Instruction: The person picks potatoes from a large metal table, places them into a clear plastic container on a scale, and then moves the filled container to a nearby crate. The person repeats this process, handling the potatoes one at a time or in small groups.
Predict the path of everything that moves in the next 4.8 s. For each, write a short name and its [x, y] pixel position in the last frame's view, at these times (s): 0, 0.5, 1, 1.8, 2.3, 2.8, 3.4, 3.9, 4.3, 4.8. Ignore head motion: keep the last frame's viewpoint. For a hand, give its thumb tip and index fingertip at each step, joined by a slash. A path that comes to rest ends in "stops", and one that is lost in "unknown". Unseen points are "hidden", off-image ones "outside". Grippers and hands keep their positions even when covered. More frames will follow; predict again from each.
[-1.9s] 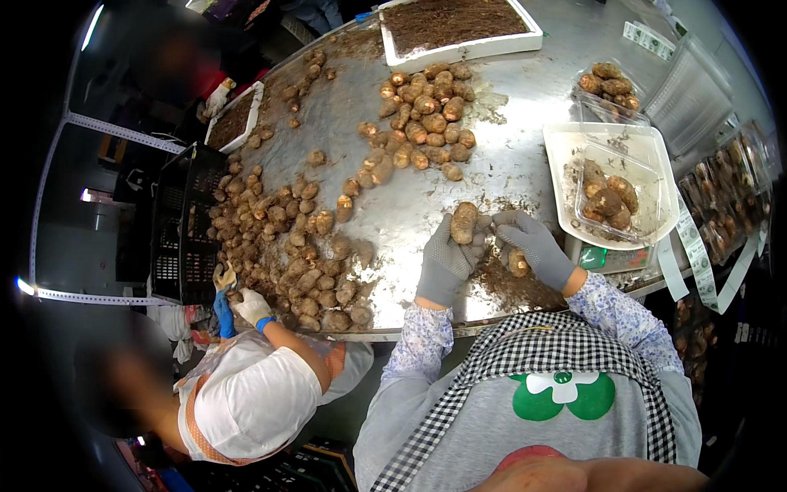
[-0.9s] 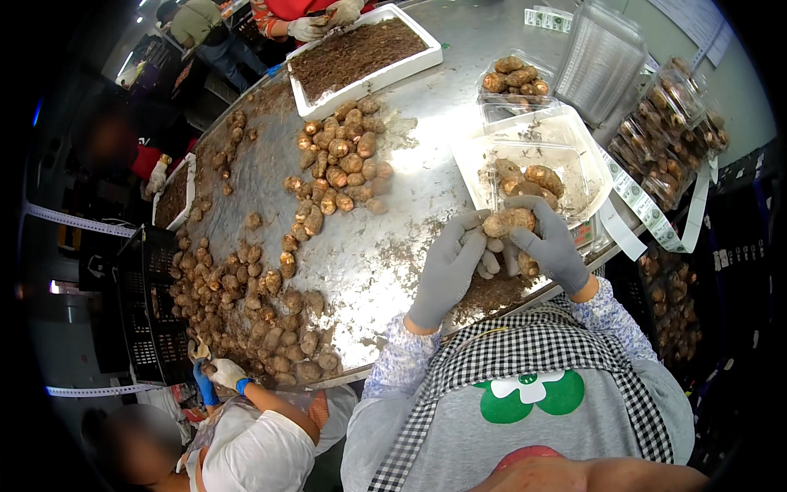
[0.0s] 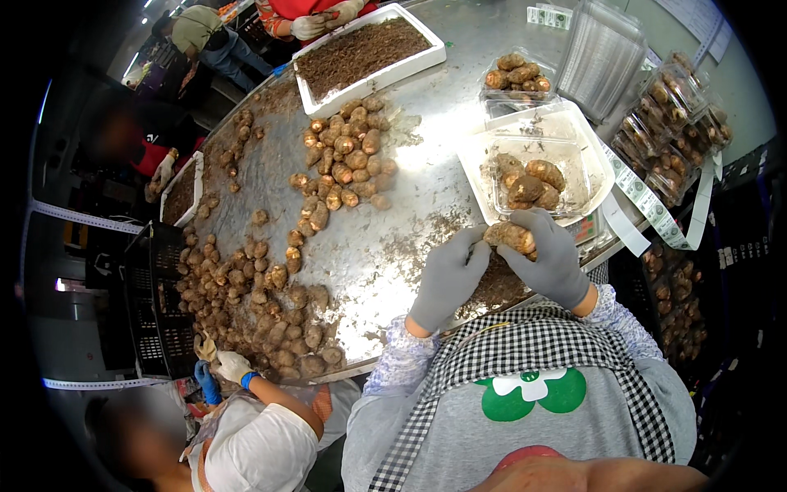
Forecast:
long brown potato: [509, 236] [504, 235] [526, 224] [546, 169] [559, 178] stops
oblong brown potato: hidden hidden hidden hidden [400, 228] [452, 241] [527, 160] stops
oval potato with pale tip: hidden hidden hidden hidden hidden hidden hidden hidden [324, 224] [352, 268]
left hand: [483, 244]/[480, 228] [476, 240]/[472, 229] [458, 244]/[448, 224] [338, 221]/[317, 208] [412, 236]/[384, 220] [451, 265]/[427, 235] [457, 242]/[454, 230] [329, 195]/[300, 184] [306, 222]/[322, 210] [337, 251]/[331, 246]
right hand: [504, 248]/[516, 217] [499, 246]/[512, 217] [529, 227]/[530, 204] [534, 202]/[533, 195] [433, 242]/[428, 221] [461, 250]/[439, 232] [544, 149]/[548, 124] [510, 199]/[503, 187] [477, 234]/[469, 224] [474, 252]/[465, 247]

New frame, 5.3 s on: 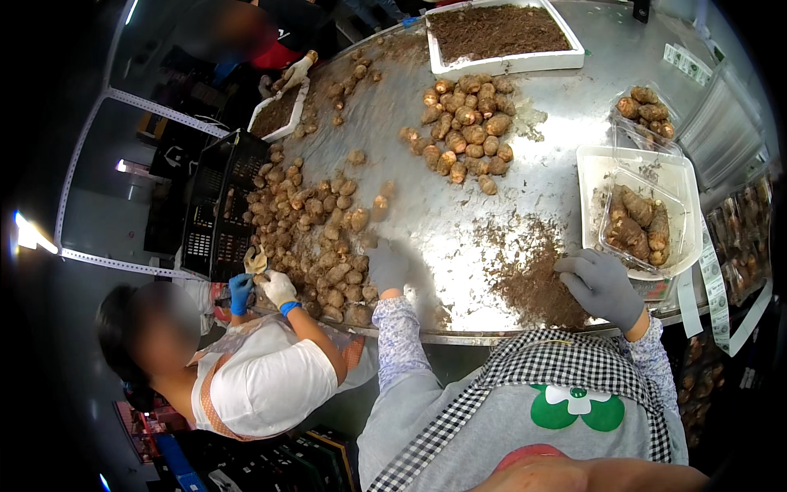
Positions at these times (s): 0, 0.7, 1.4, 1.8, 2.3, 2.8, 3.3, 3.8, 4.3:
oval potato with pale tip: [462, 253] [541, 304] [573, 321] [583, 298] [571, 241] [545, 228] [622, 212] [669, 268] [669, 287]
round brown potato: [428, 248] [540, 254] [579, 264] [610, 260] [672, 212] [674, 115] [672, 124] stops
left hand: [400, 246]/[391, 242] [534, 269]/[536, 228] [562, 271]/[568, 239] [563, 243]/[565, 228] [530, 218]/[546, 211] [503, 222]/[518, 210] [574, 229]/[575, 194] [606, 264]/[601, 205] [612, 269]/[608, 222]
right hand: [564, 278]/[560, 272] [547, 269]/[547, 246] [579, 286]/[586, 246] [605, 278]/[612, 250] [682, 209]/[660, 197] [663, 117]/[672, 119] [680, 130]/[680, 122] [637, 254]/[634, 224] [637, 267]/[636, 232]

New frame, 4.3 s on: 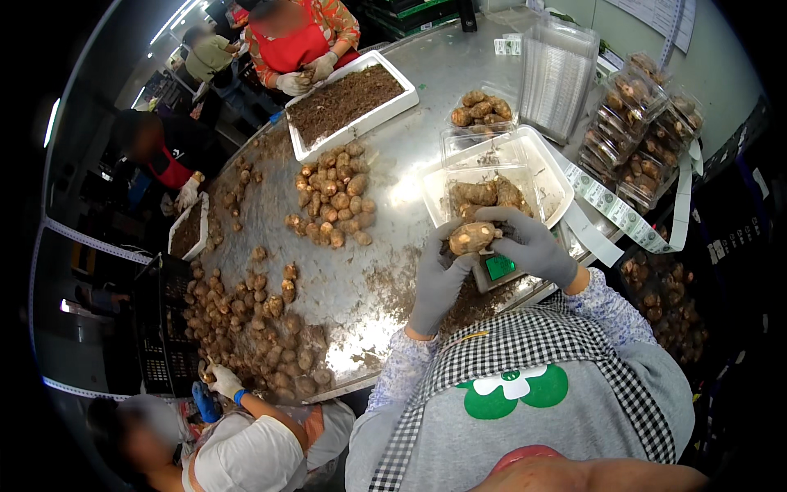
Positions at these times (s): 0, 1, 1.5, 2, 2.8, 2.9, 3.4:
oval potato with pale tip: [472, 236] [529, 210] [526, 208] [532, 198] stops
left hand: [474, 255]/[456, 220] [418, 244]/[413, 231] [397, 252]/[397, 241] [381, 254]/[382, 245] [421, 175]/[412, 168] [431, 154]/[420, 147] [447, 142]/[448, 134]
right hand: [497, 241]/[481, 214] [543, 218]/[536, 196] [547, 218]/[531, 199] [598, 182]/[590, 174] [546, 201]/[553, 184] [535, 212]/[544, 183] [521, 203]/[528, 188]

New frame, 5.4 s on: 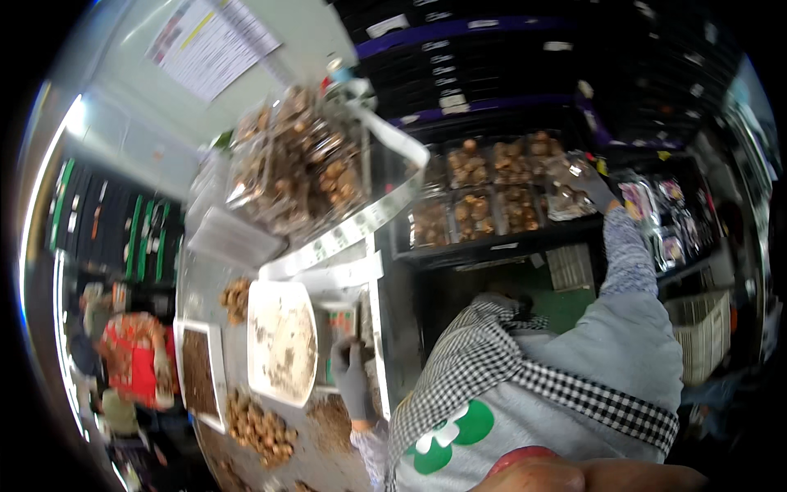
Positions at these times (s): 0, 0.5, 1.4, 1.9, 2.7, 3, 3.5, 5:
clear plastic clamshell container: [571, 188] [559, 203] [560, 175] stops
long strip of labels: [344, 234] [383, 206] [445, 166] [437, 193] [290, 267] [258, 300] [382, 178] [395, 178]
green and white label: hidden hidden [491, 215] [463, 226] [429, 166] [418, 174] [417, 163] [417, 163]
green and white label: hidden hidden hidden hidden hidden hidden [403, 207] [467, 164]
left hand: [359, 342]/[358, 338] [366, 222]/[367, 199] [366, 144]/[381, 141] [424, 208]/[431, 203] [286, 301]/[290, 290] [262, 323]/[263, 314] [391, 207]/[393, 203] [402, 213]/[411, 210]
right hand: [573, 184]/[574, 163] [553, 187]/[552, 172] [468, 199]/[454, 210] [468, 209]/[456, 197] [436, 159]/[437, 156] [420, 169]/[418, 160] [422, 190]/[412, 208] [469, 160]/[468, 150]

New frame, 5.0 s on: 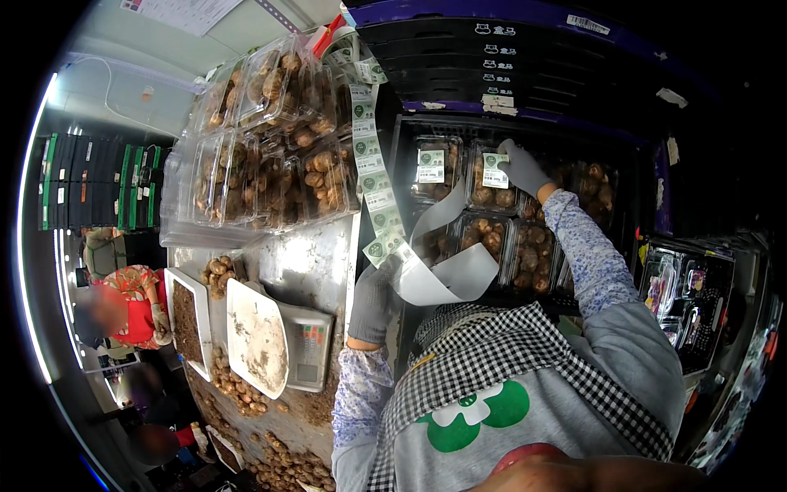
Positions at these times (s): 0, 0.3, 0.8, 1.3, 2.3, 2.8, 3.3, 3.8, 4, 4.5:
long strip of labels: [385, 228] [388, 228] [420, 232] [471, 236] [411, 221] [420, 223] [471, 225] [497, 223] [504, 221] [495, 223]
green and white label: hidden hidden [456, 280] [495, 294] [567, 188] [545, 183] [551, 184] stops
green and white label: hidden hidden hidden hidden [447, 241] [455, 247] [500, 251] [547, 291] stops
left hand: [390, 257]/[404, 247] [402, 256]/[415, 245] [437, 240]/[452, 228] [490, 278]/[492, 256] [445, 242]/[460, 238] [445, 250]/[459, 245] [488, 262]/[489, 255] [518, 256]/[524, 245] [523, 269]/[527, 252] [488, 289]/[510, 255]
right hand: [499, 166]/[502, 153] [498, 166]/[505, 147] [477, 304]/[481, 290] [508, 283]/[505, 281] [575, 175]/[576, 169] [546, 178]/[549, 166] [512, 271]/[514, 272] [533, 271]/[530, 256] [537, 277]/[534, 267] [528, 275]/[527, 268]

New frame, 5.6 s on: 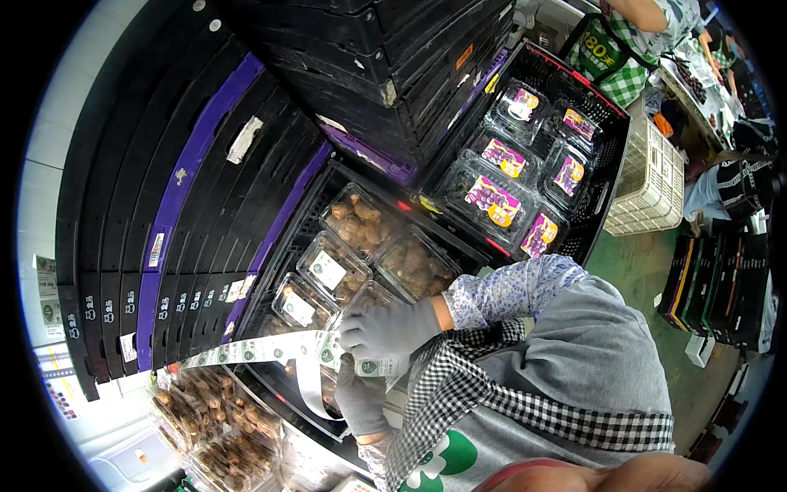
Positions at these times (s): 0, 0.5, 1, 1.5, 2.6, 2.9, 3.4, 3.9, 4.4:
long strip of labels: [317, 349] [310, 383] [306, 381] [301, 379] [309, 367] [324, 360] [330, 352] [308, 379] [308, 379]
green and white label: [376, 365] [369, 236] [354, 219] stops
green and white label: hidden [325, 387] [320, 387] [311, 381] [365, 382] [383, 379] [380, 366] [429, 268] [424, 263]
left hand: [371, 364]/[357, 353] [337, 386]/[335, 373] [332, 388]/[337, 374] [324, 382]/[328, 369] [331, 372]/[333, 360] [372, 373]/[356, 359] [371, 368]/[349, 357] [326, 387]/[330, 371] [333, 387]/[339, 375]
right hand: [367, 359]/[363, 347] [377, 219]/[368, 207] [360, 204]/[352, 193] [361, 214]/[349, 190] [400, 379]/[402, 366] [377, 364]/[362, 359] [397, 365]/[390, 361] [430, 254]/[421, 243] [421, 263]/[416, 243]

